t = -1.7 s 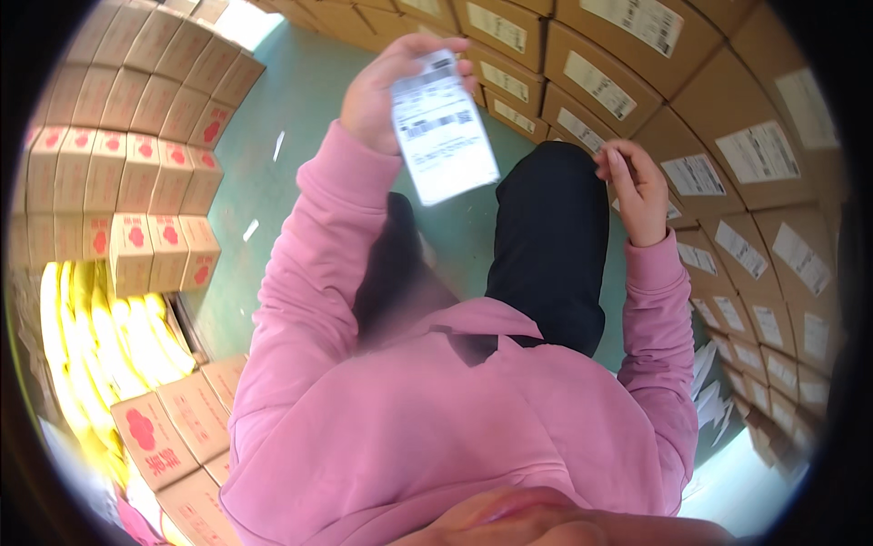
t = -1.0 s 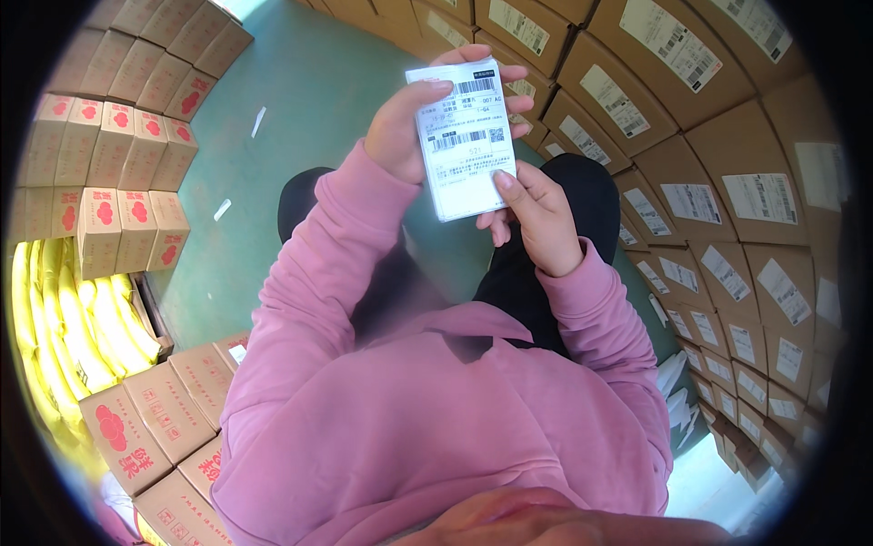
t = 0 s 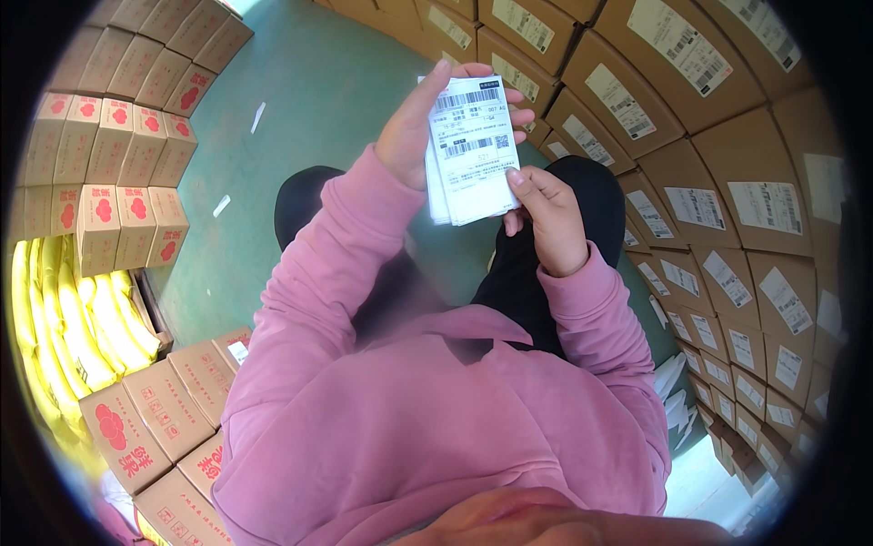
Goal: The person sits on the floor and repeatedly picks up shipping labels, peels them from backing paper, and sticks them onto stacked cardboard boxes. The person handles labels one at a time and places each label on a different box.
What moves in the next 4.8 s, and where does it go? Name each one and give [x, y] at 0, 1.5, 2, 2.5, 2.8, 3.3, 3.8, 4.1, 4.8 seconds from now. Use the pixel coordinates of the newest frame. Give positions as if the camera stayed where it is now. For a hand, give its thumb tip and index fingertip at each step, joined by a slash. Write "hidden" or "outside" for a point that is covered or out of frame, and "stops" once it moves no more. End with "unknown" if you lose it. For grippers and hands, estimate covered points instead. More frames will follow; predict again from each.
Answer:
stack of white shipping labels: [471, 150] [465, 161] [474, 177] [471, 175] [471, 175] [480, 172] [474, 178] [476, 184] [482, 194]
left hand: [441, 60]/[494, 71] [433, 76]/[465, 97] [467, 97]/[483, 113] [451, 94]/[481, 115] [450, 88]/[488, 115] [450, 89]/[486, 120] [450, 94]/[476, 124] [463, 101]/[486, 132] [494, 128]/[514, 137]
right hand: [515, 171]/[498, 196] [534, 167]/[503, 157] [523, 166]/[511, 151] [476, 228]/[470, 170] [527, 170]/[504, 162] [548, 155]/[509, 157] [477, 230]/[474, 167] [473, 246]/[472, 170] [473, 244]/[489, 158]

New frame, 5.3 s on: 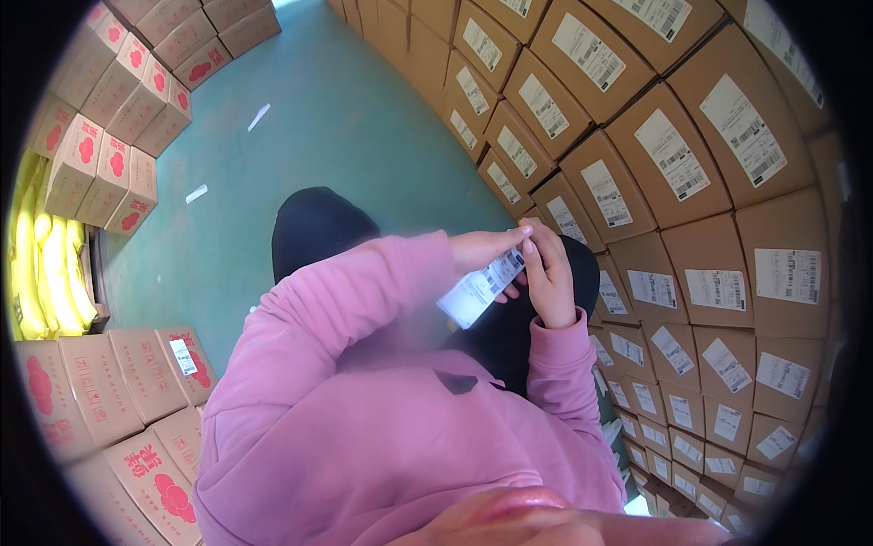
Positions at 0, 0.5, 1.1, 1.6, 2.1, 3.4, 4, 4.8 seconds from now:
stack of white shipping labels: [482, 287] [482, 280] [480, 280] [481, 274] [475, 235] [453, 213] [461, 244] [498, 282]
white shipping label: hidden hidden hidden hidden hidden [455, 213] [594, 205] [574, 181]
left hand: [527, 224]/[527, 262] [524, 215]/[529, 253] [525, 217]/[525, 254] [522, 210]/[527, 245] [477, 173]/[499, 188] [450, 154]/[472, 168] [487, 182]/[487, 190] [535, 256]/[543, 249]
right hand: [521, 249]/[526, 224] [513, 259]/[517, 227] [512, 258]/[518, 227] [505, 265]/[520, 225] [612, 486]/[610, 512] [458, 279]/[461, 267] [601, 253]/[616, 230] [562, 245]/[572, 224]

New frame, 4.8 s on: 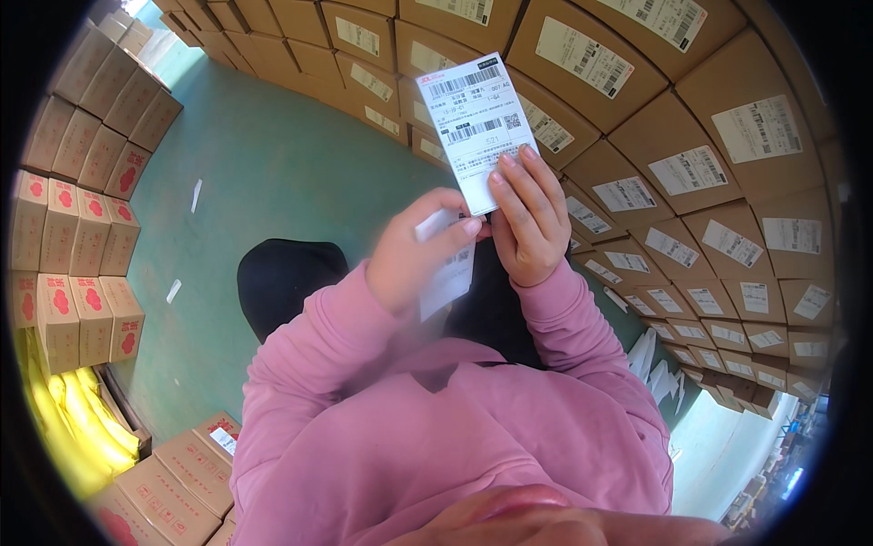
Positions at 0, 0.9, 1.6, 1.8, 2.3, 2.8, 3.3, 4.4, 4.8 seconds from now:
stack of white shipping labels: [445, 266] [423, 221] [431, 219] [434, 225] [331, 157] [358, 144] [373, 175] [361, 180] [361, 178]
white shipping label: [479, 131] [451, 144] [471, 132] [481, 141] [536, 132] hidden hidden hidden hidden
white backing paper: hidden hidden hidden hidden [388, 130] [410, 284] [410, 284] hidden hidden
left hand: [470, 225]/[477, 213] [452, 213]/[457, 197] [445, 207]/[450, 195] [448, 213]/[453, 200] [341, 154]/[338, 150] [363, 145]/[362, 145] [364, 130]/[368, 132] [350, 134]/[354, 138] [348, 134]/[352, 136]
right hand: [497, 200]/[494, 176] [472, 215]/[467, 191] [456, 222]/[455, 188] [464, 209]/[457, 195] [595, 153]/[581, 147] [794, 103]/[792, 76] unknown

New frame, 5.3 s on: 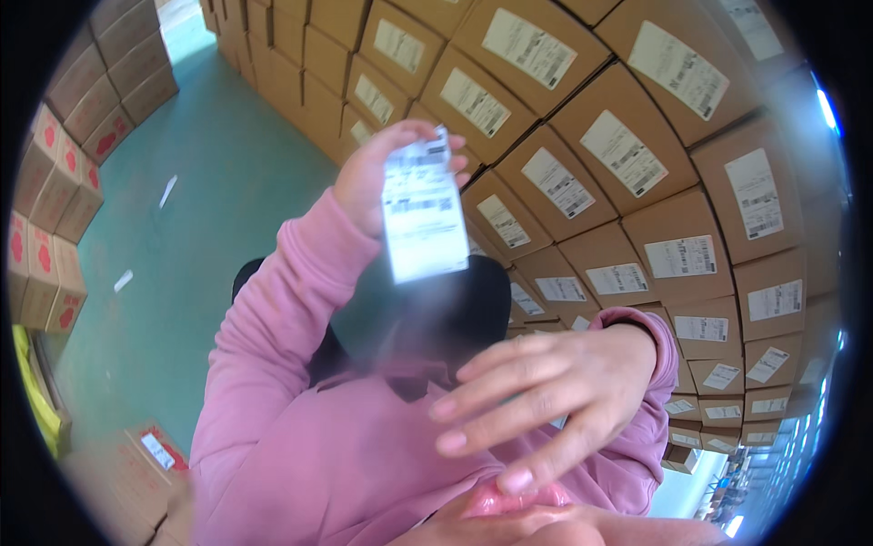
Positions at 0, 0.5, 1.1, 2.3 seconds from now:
stack of white shipping labels: [423, 207] [449, 220] [433, 255] [476, 268]
white shipping label: [423, 207] [453, 218] [531, 225] [484, 207]
left hand: [413, 134]/[430, 137] [446, 143]/[456, 149] [451, 178]/[465, 189] [503, 268]/[506, 254]
right hand: [530, 438]/[495, 449] [490, 286]/[474, 260] [558, 281]/[553, 273] [518, 267]/[523, 244]

